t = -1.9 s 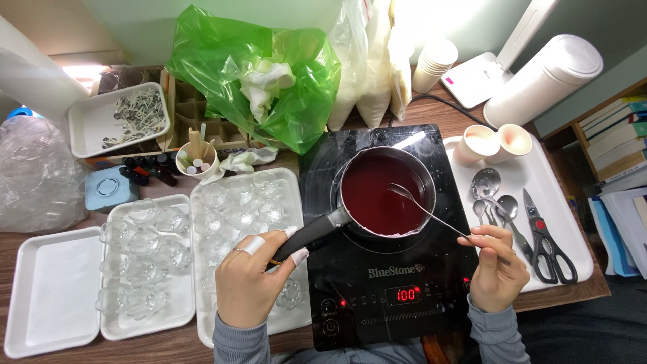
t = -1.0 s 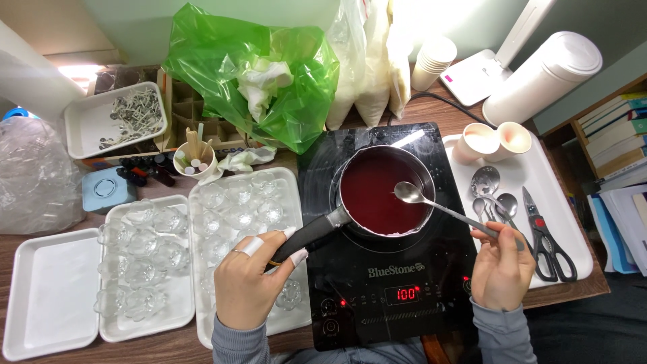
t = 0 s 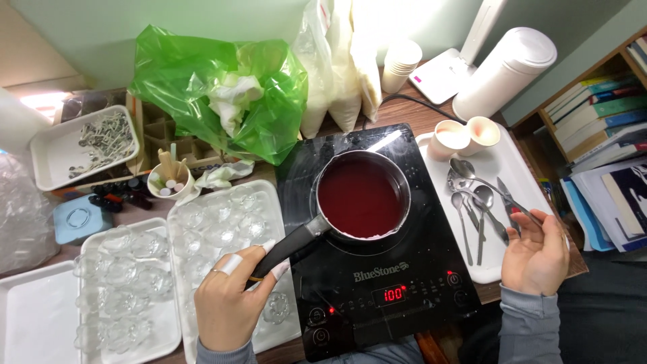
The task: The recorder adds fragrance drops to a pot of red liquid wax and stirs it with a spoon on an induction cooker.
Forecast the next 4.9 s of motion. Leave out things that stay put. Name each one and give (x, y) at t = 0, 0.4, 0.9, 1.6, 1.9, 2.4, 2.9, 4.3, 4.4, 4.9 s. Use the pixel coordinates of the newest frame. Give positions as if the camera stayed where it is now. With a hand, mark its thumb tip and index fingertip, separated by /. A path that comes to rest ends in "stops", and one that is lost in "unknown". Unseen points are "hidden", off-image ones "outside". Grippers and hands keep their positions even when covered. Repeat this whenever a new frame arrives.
small thin-handled metal spoon: (491, 187) (495, 187) (485, 197) (484, 200) (478, 204) stops
right hand: (554, 220)/(537, 212) (552, 225)/(542, 220) (508, 223)/(507, 218) (490, 229)/(493, 225) (505, 221)/(502, 217) (495, 196)/(498, 189) (513, 186)/(513, 185) (558, 178)/(556, 170) (544, 183)/(543, 177) (489, 212)/(494, 207)

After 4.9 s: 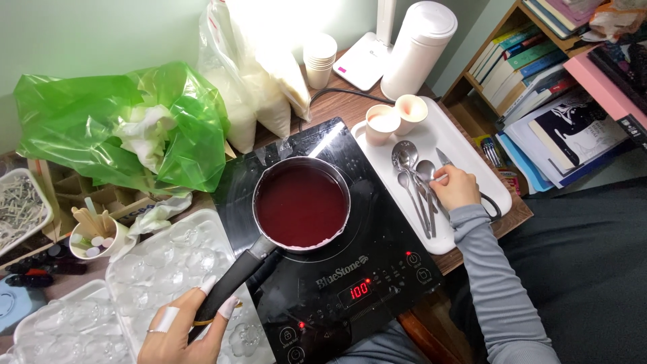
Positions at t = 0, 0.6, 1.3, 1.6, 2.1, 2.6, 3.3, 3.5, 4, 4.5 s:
large metal spoon with textured handle: (434, 191) (433, 183) (459, 169) (451, 176) (350, 231) (222, 296) outside outside outside (98, 355)
left hand: (229, 304)/(207, 287) (269, 293)/(249, 270) (421, 303)/(418, 268) (417, 279)/(411, 242) (373, 264)/(363, 249) (312, 272)/(313, 270) (305, 299)/(284, 270) (263, 286)/(249, 269) (202, 318)/(183, 310) (167, 322)/(150, 311)
right hand: (433, 184)/(436, 178) (425, 186)/(431, 181) (439, 168)/(444, 166) (436, 165)/(441, 161) (349, 204)/(354, 194) (318, 266)/(303, 258) (307, 267)/(305, 254) (280, 277)/(277, 265) (239, 317)/(230, 304) (214, 328)/(184, 302)

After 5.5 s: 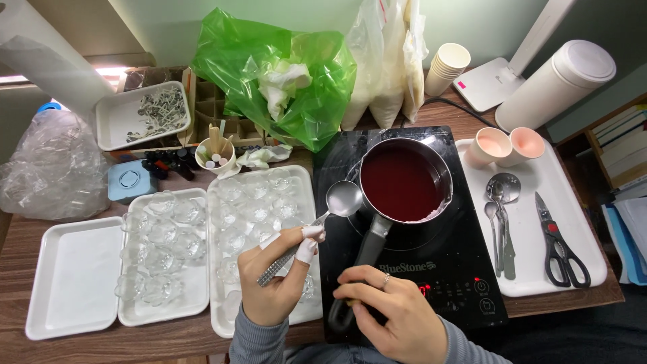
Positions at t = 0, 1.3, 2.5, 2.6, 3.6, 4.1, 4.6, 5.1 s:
large metal spoon with textured handle: (306, 231) (344, 227) (344, 223) (343, 222) (393, 231) (446, 195) (429, 157) (422, 147)
left hand: (309, 242)/(311, 228) (346, 235)/(352, 222) (345, 233)/(352, 220) (345, 232)/(351, 217) (394, 243)/(392, 235) (382, 247)/(371, 231) (355, 259)/(341, 244) (352, 267)/(334, 247)
right hand: (356, 306)/(340, 294) (511, 261)/(491, 216) (495, 146)/(466, 143) (494, 142)/(463, 141) (388, 263)/(387, 243) (455, 197)/(458, 196) (438, 144)/(439, 147) (431, 134)/(431, 137)

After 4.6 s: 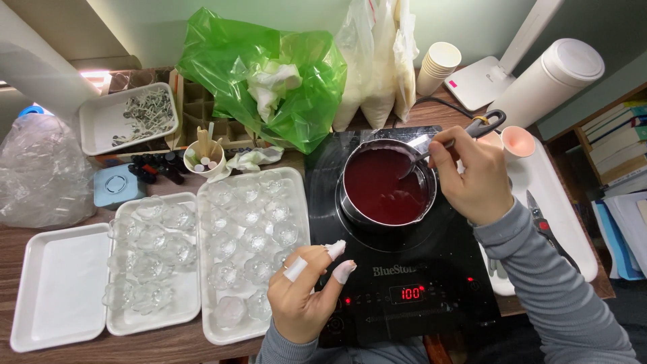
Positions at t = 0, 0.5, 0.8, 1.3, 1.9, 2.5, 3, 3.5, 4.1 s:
large metal spoon with textured handle: (425, 156) (417, 145) (404, 147) (387, 193) (396, 184) (424, 163) (418, 164) (397, 183) (429, 154)
left hand: (350, 262)/(336, 246) (347, 269)/(329, 249) (348, 272)/(329, 250) (346, 274)/(329, 254) (346, 274)/(332, 256) stops
right hand: (433, 142)/(435, 145) (427, 132)/(426, 135) (415, 135)/(413, 138) (401, 194)/(390, 188) (410, 192)/(398, 183) (461, 157)/(450, 151) (426, 157)/(422, 156) (414, 184)/(403, 179) (452, 165)/(439, 157)

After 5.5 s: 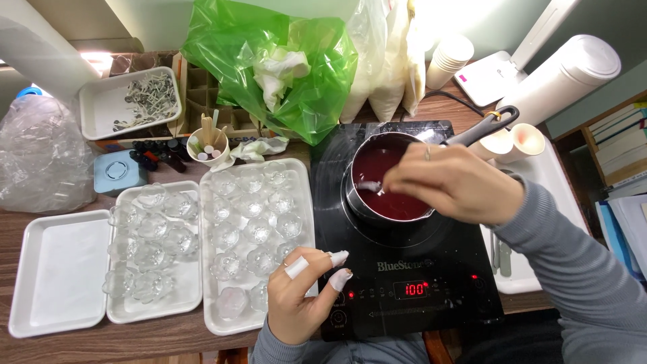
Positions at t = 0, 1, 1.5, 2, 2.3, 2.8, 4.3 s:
large metal spoon with textured handle: (383, 187) (397, 184) (417, 165) (406, 203) (434, 174) (421, 191) (408, 163)
right hand: (398, 185)/(389, 180) (411, 186)/(400, 181) (427, 161)/(423, 161) (421, 207)/(411, 201) (465, 169)/(455, 166) (442, 181)/(434, 177) (422, 170)/(417, 164)

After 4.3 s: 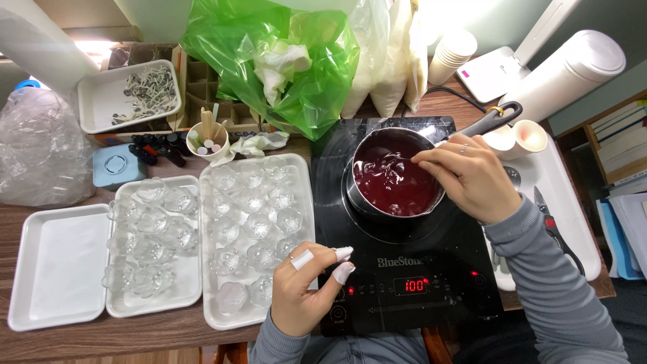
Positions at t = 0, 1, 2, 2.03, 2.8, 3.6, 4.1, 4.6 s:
large metal spoon with textured handle: (409, 160) (414, 168) (410, 204) (410, 205) (435, 157) (417, 162) (400, 174) (413, 204)
right hand: (424, 166)/(419, 161) (429, 159)/(422, 157) (424, 204)/(413, 198) (423, 204)/(413, 199) (443, 157)/(441, 154) (431, 154)/(424, 152) (409, 183)/(399, 175) (426, 201)/(415, 200)

